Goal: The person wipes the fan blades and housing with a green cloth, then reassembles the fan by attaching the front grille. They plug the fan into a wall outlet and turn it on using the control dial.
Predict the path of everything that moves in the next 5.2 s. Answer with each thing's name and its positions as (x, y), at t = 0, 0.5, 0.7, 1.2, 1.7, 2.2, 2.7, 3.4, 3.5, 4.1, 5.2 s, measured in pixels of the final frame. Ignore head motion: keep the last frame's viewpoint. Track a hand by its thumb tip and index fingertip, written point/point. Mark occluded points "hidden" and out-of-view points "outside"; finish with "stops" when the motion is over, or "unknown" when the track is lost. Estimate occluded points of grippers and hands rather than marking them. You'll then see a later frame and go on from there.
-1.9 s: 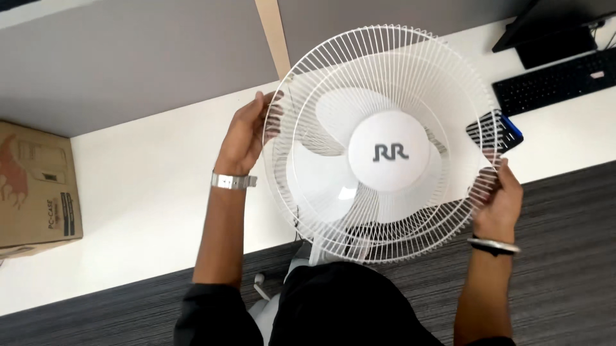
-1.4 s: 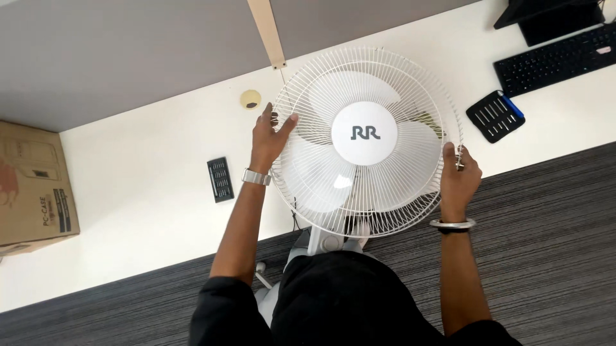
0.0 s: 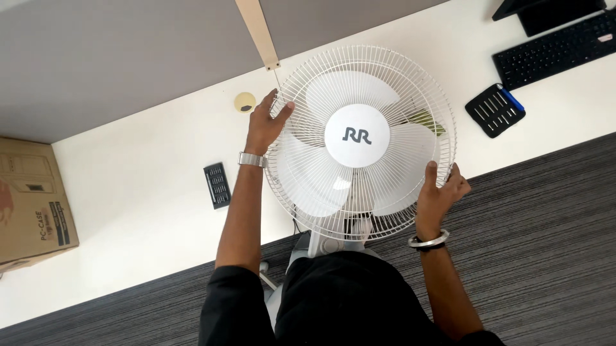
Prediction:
left hand: (293, 105)/(275, 93) (296, 98)/(275, 85) (295, 91)/(271, 84) (296, 97)/(272, 92) (280, 103)/(268, 90) (257, 133)/(266, 119) (256, 131)/(265, 115) (258, 128)/(266, 113) (258, 128)/(266, 113) (260, 128)/(261, 111) (265, 124)/(268, 112)
right hand: (431, 163)/(454, 168) (435, 164)/(459, 166) (444, 165)/(464, 163) (429, 170)/(447, 171) (429, 169)/(444, 176) (434, 165)/(455, 154) (437, 165)/(457, 154) (433, 165)/(455, 154) (434, 165)/(455, 154) (430, 166)/(456, 156) (463, 157)/(459, 153)

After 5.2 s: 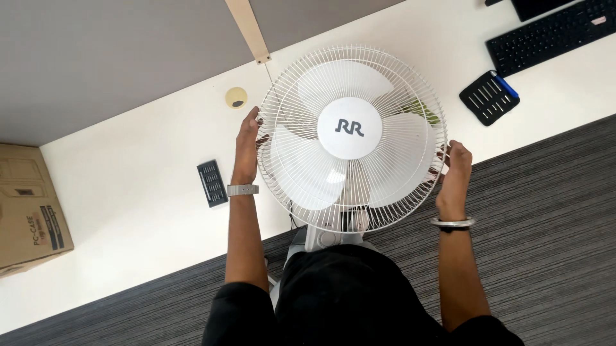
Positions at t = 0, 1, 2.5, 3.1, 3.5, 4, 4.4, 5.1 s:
white front fan grille with RR logo: (349, 129) (350, 128) (349, 130) (340, 140) (14, 196) (81, 217) (119, 201) (140, 199)
white three-blade fan: (349, 141) (349, 141) (349, 141) (349, 141) (349, 141) (349, 141) (394, 155) (412, 173)
left hand: (254, 121)/(257, 108) (253, 123)/(257, 120) (252, 118)/(256, 118) (258, 144)/(232, 131) (34, 286)/(42, 281) (127, 237)/(128, 249) (159, 209)/(160, 214) (194, 202)/(185, 200)
right hand: (456, 147)/(452, 143) (448, 146)/(444, 144) (447, 151)/(444, 149) (439, 177)/(453, 145) (418, 164)/(453, 139) (442, 159)/(422, 163) (455, 186)/(430, 187) (433, 197)/(416, 194)

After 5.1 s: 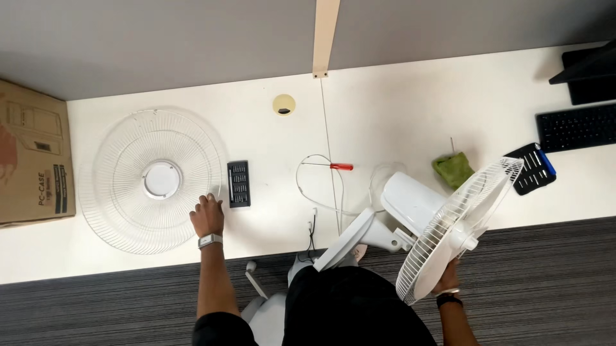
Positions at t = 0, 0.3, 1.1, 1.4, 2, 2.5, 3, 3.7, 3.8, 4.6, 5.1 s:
white three-blade fan: (445, 226) (444, 228) (446, 229) (447, 227) (455, 199) (457, 190) (453, 189) (432, 171) (430, 166) (387, 158) (386, 164)
red-handled screwdriver: (334, 166) (334, 166) (318, 159) (261, 158) stops
white power cord with plug: (321, 187) (321, 187) (321, 187) (321, 187) (300, 214) (325, 256) (358, 264) (358, 264) (358, 264) hidden hidden
left hand: (220, 201)/(210, 196) (301, 175)/(294, 167) (309, 168)/(307, 164) (267, 165)/(261, 164) (296, 239)/(294, 233) (285, 272)/(277, 272) (321, 264)/(320, 267) (354, 156)/(352, 156) (360, 135)/(355, 143) (308, 137)/(317, 144) (283, 134)/(319, 139)
right hand: (459, 254)/(439, 245) (425, 254)/(433, 244) (446, 251)/(437, 244) (454, 256)/(437, 244) (448, 250)/(441, 242) (445, 245)/(436, 239) (456, 249)/(458, 246) (489, 233)/(471, 230) (491, 225)/(473, 231) (482, 214)/(468, 216) (511, 243)/(498, 240)

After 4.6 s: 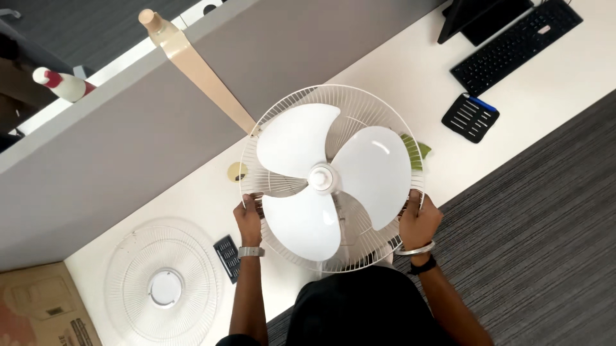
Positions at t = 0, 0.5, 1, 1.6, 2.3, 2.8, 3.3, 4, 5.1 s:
white three-blade fan: (322, 178) (311, 189) (315, 212) (368, 147) (406, 181) (397, 196) (390, 200) (400, 214) (347, 160)
left hand: (248, 195)/(262, 195) (208, 212)/(244, 198) (264, 238)/(269, 219) (304, 218)/(299, 207) (300, 193)/(310, 159) (306, 194)/(311, 161) (309, 199)/(311, 167) (320, 220)/(314, 193) (285, 192)/(267, 173)
right hand: (414, 189)/(409, 195) (436, 208)/(427, 209) (440, 225)/(434, 211) (441, 188)/(436, 181) (394, 233)/(390, 226) (390, 240)/(386, 238) (391, 243)/(385, 250) (405, 248)/(401, 250) (409, 161)/(414, 152)

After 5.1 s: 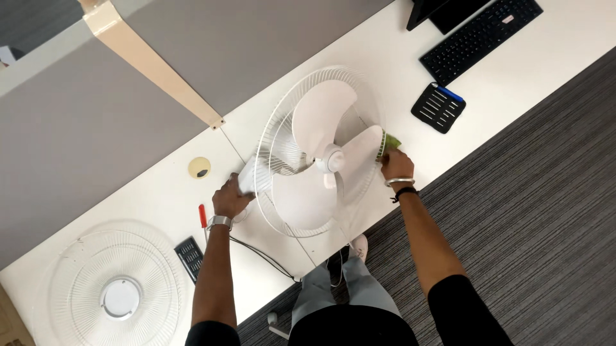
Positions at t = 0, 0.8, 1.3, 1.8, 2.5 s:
white three-blade fan: (321, 159) (309, 132) (302, 126) (307, 130) (316, 127)
green cloth: (388, 145) (411, 145) (397, 151) (389, 159) (399, 158)
blue-handled screwdriver: hidden (410, 122) (412, 131) stops
left hand: (255, 195)/(234, 175) (262, 190)/(241, 182) (269, 193)/(241, 184) (267, 193)/(239, 183) (255, 254)/(240, 250)
right hand: (383, 159)/(388, 149) (405, 156)/(408, 159) (399, 169)/(405, 167) (388, 185)/(397, 172) (392, 212)/(405, 204)

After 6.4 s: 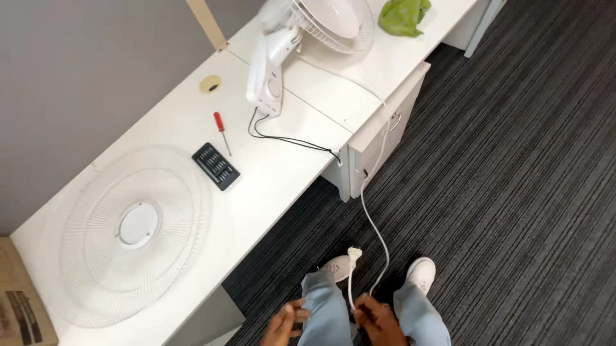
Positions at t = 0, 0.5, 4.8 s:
white power cord with plug: (366, 207) (348, 258) (293, 175)
left hand: (288, 302)/(297, 301) (300, 311)/(302, 306) unknown
right hand: (356, 306)/(358, 312) (310, 306)/(303, 299) (206, 156)/(212, 135)

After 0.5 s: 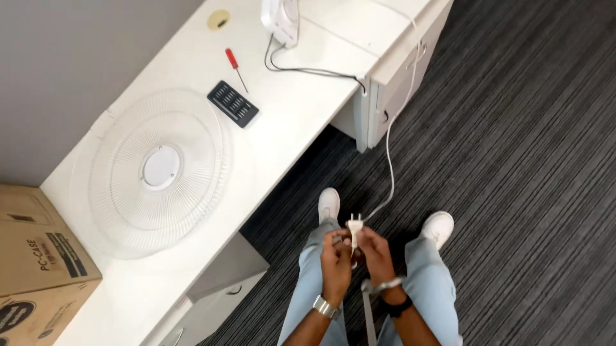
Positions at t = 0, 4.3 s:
white power cord with plug: (385, 197) (318, 128)
right hand: (357, 233)/(348, 230) (235, 107)/(239, 85)

